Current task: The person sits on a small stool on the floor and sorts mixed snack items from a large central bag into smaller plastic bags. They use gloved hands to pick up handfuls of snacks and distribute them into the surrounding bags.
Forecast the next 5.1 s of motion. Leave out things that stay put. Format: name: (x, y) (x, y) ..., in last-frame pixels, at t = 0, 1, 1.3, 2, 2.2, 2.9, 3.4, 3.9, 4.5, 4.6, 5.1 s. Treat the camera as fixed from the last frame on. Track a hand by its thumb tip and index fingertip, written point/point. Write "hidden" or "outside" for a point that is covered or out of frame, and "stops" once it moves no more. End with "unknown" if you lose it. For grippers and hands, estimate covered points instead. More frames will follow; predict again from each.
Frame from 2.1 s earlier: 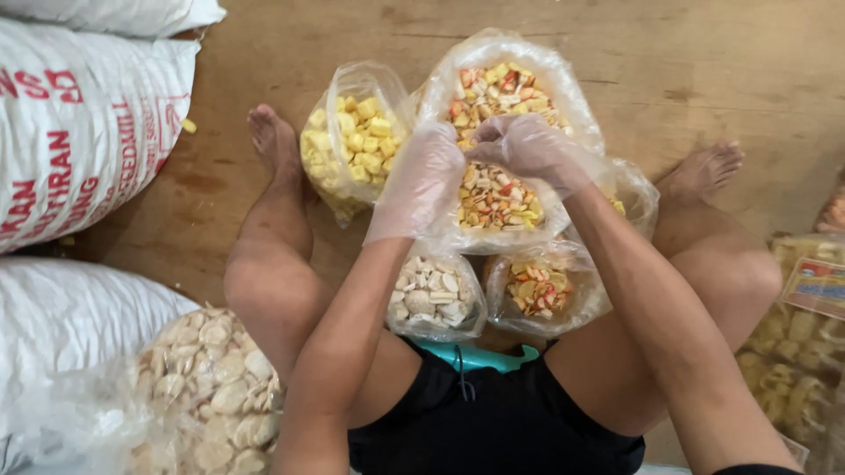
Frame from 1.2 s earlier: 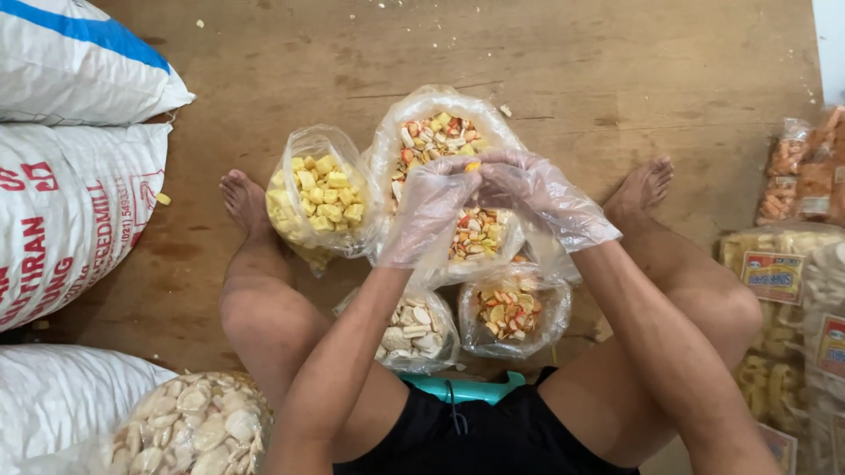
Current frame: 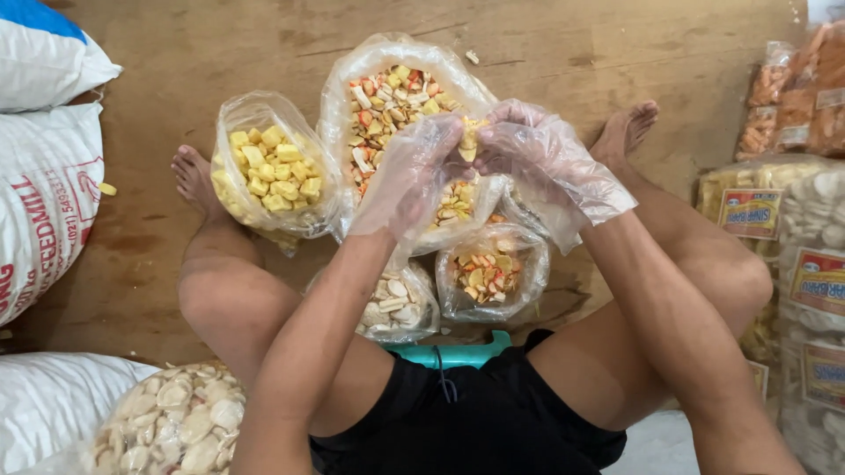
yellow snack piece: (469, 139) (372, 111) hidden hidden hidden hidden hidden hidden hidden hidden hidden
left hand: (461, 127)/(460, 132) (356, 100)/(369, 93) (399, 161)/(400, 161) (452, 236)/(449, 241) (403, 196)/(398, 197) (418, 225)/(407, 220) (415, 240)/(415, 241) (409, 177)/(412, 165) (356, 137)/(375, 119) (355, 141)/(373, 125) (352, 139)/(369, 116)
right hand: (478, 135)/(482, 128) (504, 276)/(495, 286) (507, 263)/(505, 268) (470, 186)/(484, 204) (450, 181)/(457, 190) (370, 163)/(381, 159) (375, 176)/(390, 180) (410, 183)/(406, 176) (433, 180)/(434, 187) (430, 176)/(430, 186) (393, 163)/(386, 160)

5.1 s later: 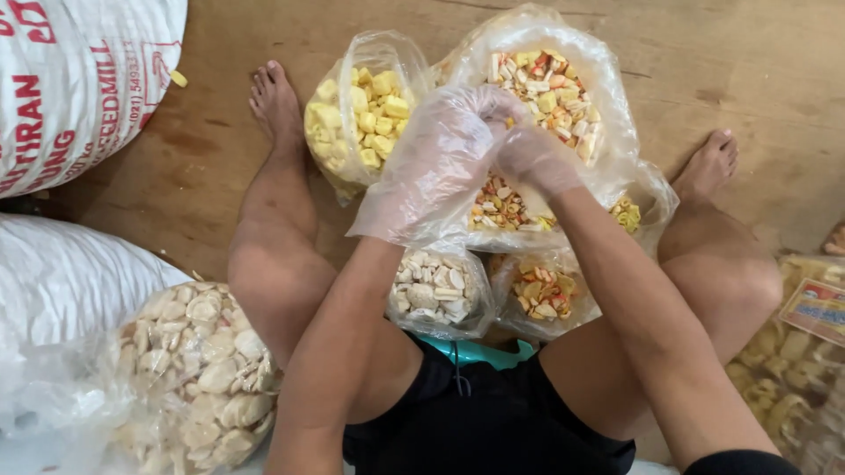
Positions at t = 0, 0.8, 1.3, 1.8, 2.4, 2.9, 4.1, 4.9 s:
round red-edged snack piece: hidden (557, 98) (516, 82) (507, 88) (515, 90) (539, 127) hidden hidden
left hand: (499, 115)/(533, 97) (563, 114)/(567, 109) (523, 85)/(535, 91) (508, 92)/(491, 104) (518, 107)/(536, 107) (546, 139)/(559, 142) (526, 178)/(521, 187) (484, 162)/(480, 162)
right hand: (502, 146)/(493, 139) (555, 105)/(556, 102) (484, 170)/(483, 182) (491, 149)/(482, 144) (475, 205)/(480, 189) (540, 219)/(536, 212) (582, 242)/(566, 227) (525, 165)/(523, 175)

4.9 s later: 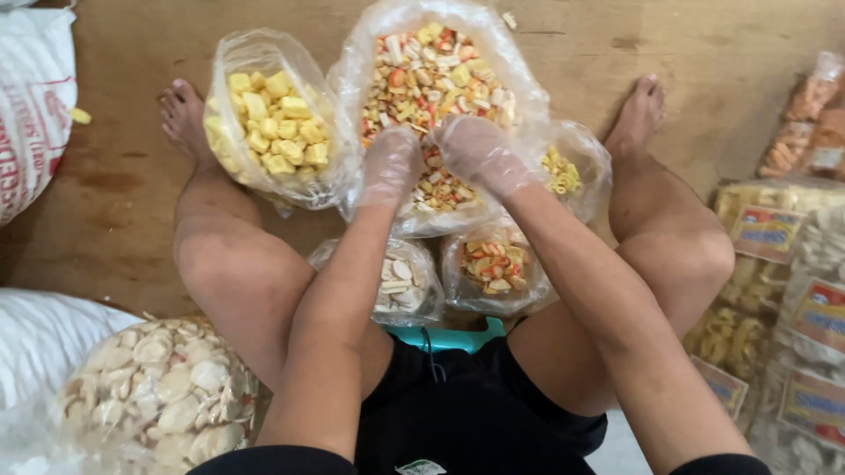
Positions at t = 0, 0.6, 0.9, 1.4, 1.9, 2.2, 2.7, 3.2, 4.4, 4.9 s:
small plastic bag of yellow ring snacks: (566, 173) (566, 173) (566, 173) (566, 173) (566, 173) (566, 173) (566, 173) (559, 172) (586, 197) (563, 173)
left hand: (411, 147)/(409, 148) (428, 153)/(424, 165) (422, 161)/(418, 170) (415, 148)/(414, 152) (408, 121)/(418, 125) (404, 148)/(402, 136) (411, 157)/(410, 161) (460, 204)/(461, 211) (490, 157)/(492, 168) (457, 186)/(455, 186)
right hand: (443, 144)/(445, 154) (425, 151)/(433, 162) (441, 164)/(445, 164) (457, 174)/(446, 179) (446, 160)/(432, 177) (461, 172)/(473, 165) (462, 163)/(463, 166) (568, 139)/(678, 81) (554, 150)/(548, 150) (606, 211)/(576, 150)

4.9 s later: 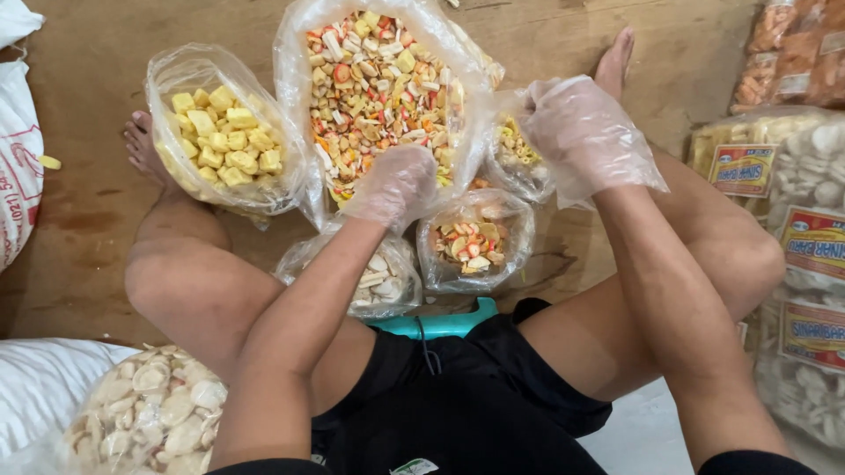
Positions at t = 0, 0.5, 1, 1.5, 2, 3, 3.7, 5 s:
left hand: (428, 179)/(427, 179) (478, 153)/(473, 192) (385, 173)/(386, 177) (425, 200)/(429, 199) (433, 194)/(433, 194) (405, 158)/(409, 161) (380, 162)/(386, 162) (479, 233)/(469, 236)
right hand: (575, 180)/(536, 125) (547, 162)/(536, 135) (463, 146)/(470, 149) (440, 157)/(449, 172) (448, 154)/(451, 165) (433, 161)/(438, 157) (415, 124)/(419, 118) (462, 186)/(474, 176)

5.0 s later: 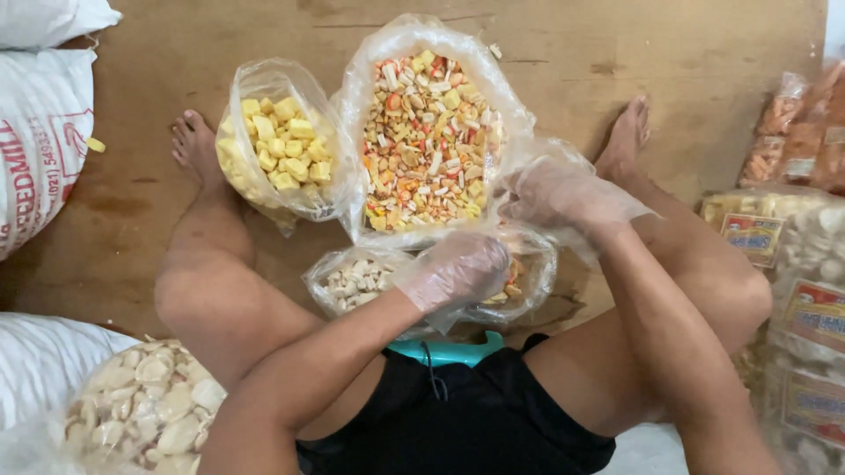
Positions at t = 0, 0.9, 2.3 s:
small plastic bag of white crackers: (357, 284) (357, 284) (364, 309)
left hand: (501, 263)/(490, 265) (438, 170)/(434, 177) (315, 279)/(322, 277)
right hand: (497, 215)/(506, 208) (446, 172)/(455, 170) (426, 298)/(403, 280)

